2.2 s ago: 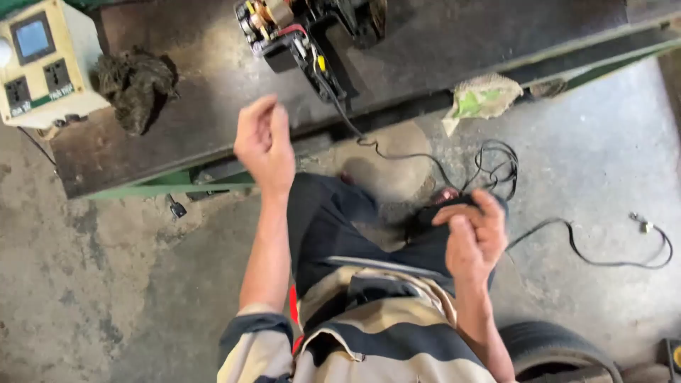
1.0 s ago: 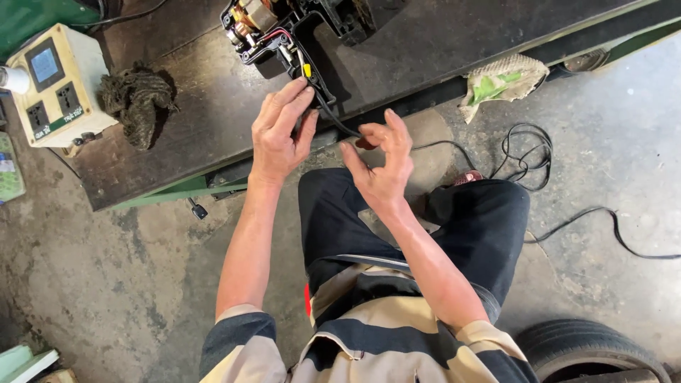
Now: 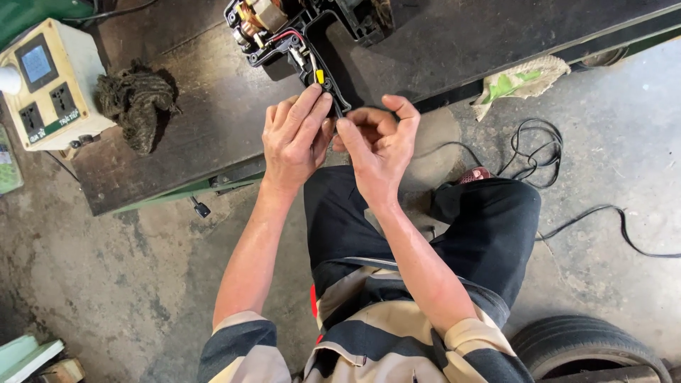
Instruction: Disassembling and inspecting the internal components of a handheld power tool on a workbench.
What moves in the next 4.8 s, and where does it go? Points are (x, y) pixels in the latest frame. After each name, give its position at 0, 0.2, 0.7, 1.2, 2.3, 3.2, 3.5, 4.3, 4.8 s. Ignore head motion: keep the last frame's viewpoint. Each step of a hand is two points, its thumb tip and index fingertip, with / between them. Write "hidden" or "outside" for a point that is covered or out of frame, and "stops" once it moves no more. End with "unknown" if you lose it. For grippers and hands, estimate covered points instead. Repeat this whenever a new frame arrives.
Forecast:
black power sander body with motor: (300, 32) (301, 27) (299, 7) (298, 5) (317, 13) outside stops
black housing half with red label: hidden hidden hidden hidden hidden hidden hidden (598, 80) (550, 92)
white and green cloth: (519, 82) (519, 82) (519, 82) (519, 82) (519, 82) (522, 74) (505, 81) (484, 108) (476, 101)
left hand: (328, 115)/(330, 97) (327, 115)/(327, 95) (314, 118)/(313, 96) (313, 121)/(311, 96) (348, 116)/(337, 84) (473, 98)/(462, 72) (464, 86)/(466, 79) (451, 109)/(447, 102) (454, 137)/(461, 118)
right hand: (343, 123)/(387, 99) (343, 115)/(388, 85) (339, 105)/(374, 74) (334, 108)/(365, 76) (351, 97)/(383, 84) (489, 84)/(499, 66) (495, 73)/(497, 81) (586, 94)/(624, 66) (557, 142)/(552, 137)

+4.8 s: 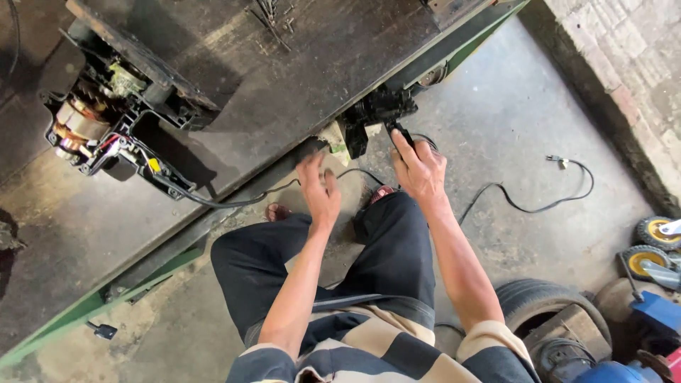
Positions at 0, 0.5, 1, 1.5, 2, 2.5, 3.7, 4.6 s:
black housing half with red label: (378, 115) (374, 175) (276, 242) (86, 264) (34, 131) (77, 107) (81, 87) (86, 84)
left hand: (325, 170)/(323, 153) (377, 203)/(370, 171) (254, 293)/(213, 245) (145, 270)/(104, 245) (39, 208)/outside (64, 182)/outside (68, 153)/(7, 65) (82, 160)/(5, 63)
right hand: (400, 150)/(394, 147) (449, 198)/(449, 175) (366, 264)/(360, 241) (185, 294)/(184, 273) (119, 224)/(118, 189) (141, 161)/(155, 125) (145, 44)/(179, 2) (112, 66)/(117, 3)

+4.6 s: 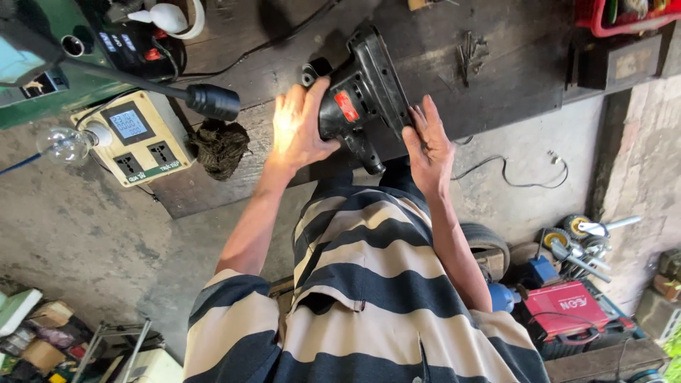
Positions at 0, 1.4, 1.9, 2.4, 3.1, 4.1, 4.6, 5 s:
black housing half with red label: (359, 101) (352, 98) (351, 106) (339, 105) (349, 106) (348, 102) (363, 96) (354, 95)
left hand: (329, 139)/(325, 79) (328, 144)/(319, 78) (325, 138)/(318, 80) (324, 135)/(317, 78) (331, 135)/(327, 77) (332, 131)/(329, 71) (333, 132)/(320, 72) (318, 125)/(299, 101)
right hand: (406, 129)/(430, 98) (387, 121)/(419, 87) (394, 123)/(447, 92) (420, 148)/(458, 106) (417, 148)/(451, 96) (402, 138)/(446, 87) (403, 119)/(449, 82) (391, 93)/(422, 56)

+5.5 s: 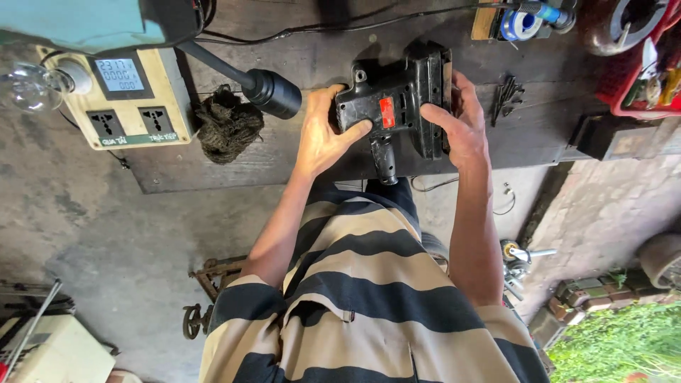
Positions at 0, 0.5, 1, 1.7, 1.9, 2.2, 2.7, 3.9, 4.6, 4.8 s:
black power sander body with motor: (438, 98) (442, 95) (439, 99) (414, 125) (414, 124) (412, 143) (398, 177) (399, 147) stops
black housing half with red label: (394, 110) (394, 109) (396, 113) (395, 131) (395, 131) (400, 160) (393, 192) (397, 151) (398, 146) (401, 144)
left hand: (366, 123)/(344, 89) (368, 122)/(342, 88) (370, 131)/(344, 97) (376, 145)/(354, 116) (383, 145)/(359, 114) (383, 173)/(367, 131) (368, 206)/(360, 161) (399, 128)/(384, 95) (398, 197)/(379, 181) (397, 196)/(381, 185)
right hand: (425, 109)/(445, 71) (426, 109)/(458, 69) (413, 109)/(434, 65) (414, 124)/(432, 82) (411, 125)/(428, 86) (425, 154)/(441, 95) (407, 212)/(432, 143) (429, 154)/(472, 129) (430, 151)/(442, 126) (437, 150)/(444, 125)

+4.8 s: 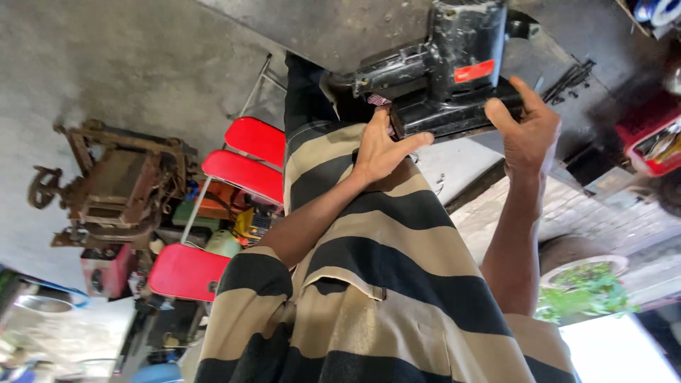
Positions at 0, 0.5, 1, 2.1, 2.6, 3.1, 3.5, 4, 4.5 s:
black power sander body with motor: (452, 72) (451, 66) (416, 67) (410, 67) (420, 68) stops
black housing half with red label: (458, 74) (460, 69) (418, 73) (409, 75) (419, 74) (421, 72) (426, 71) (418, 77) (423, 74)
left hand: (429, 136)/(402, 115) (407, 134)/(392, 110) (415, 133)/(396, 108) (337, 89)/(339, 70) (338, 79)/(343, 77) (331, 78)/(339, 80) (333, 78)/(336, 83) (357, 89)/(342, 44) (364, 74)/(367, 61)
right hand: (492, 103)/(510, 78) (493, 98)/(525, 61) (407, 71)/(457, 13) (379, 74)/(380, 48) (377, 76)/(372, 44) (380, 75)/(374, 40) stops

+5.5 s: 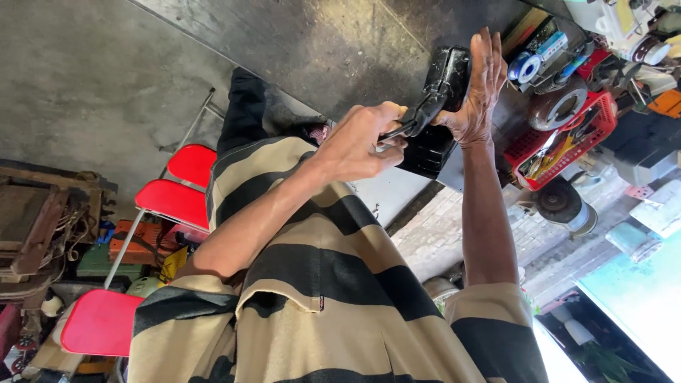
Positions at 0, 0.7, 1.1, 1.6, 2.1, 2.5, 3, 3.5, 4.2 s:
black power sander body with motor: (438, 106) (422, 106) (430, 121) (434, 121) (450, 120) (439, 118) stops
black housing half with red label: (449, 101) (428, 105) (438, 108) (450, 112) (460, 116) (442, 120) stops
dark dirty rag: hidden hidden hidden hidden hidden hidden outside (370, 90) (443, 10)
left hand: (397, 152)/(413, 124) (416, 112)/(387, 110) (421, 137)/(405, 127) (422, 135)/(413, 122) (389, 137)/(385, 134) (363, 132)/(347, 131) (328, 7)/outside (381, 78)/(383, 78) (401, 80)/(411, 70)
right hand: (430, 119)/(476, 41) (434, 92)/(420, 56) (440, 52)/(391, 92) (457, 65)/(407, 91) (397, 70)/(405, 107) (347, 81)/(349, 91) (378, 80)/(400, 60) (349, 130)/(357, 87) (487, 192)/(477, 187)

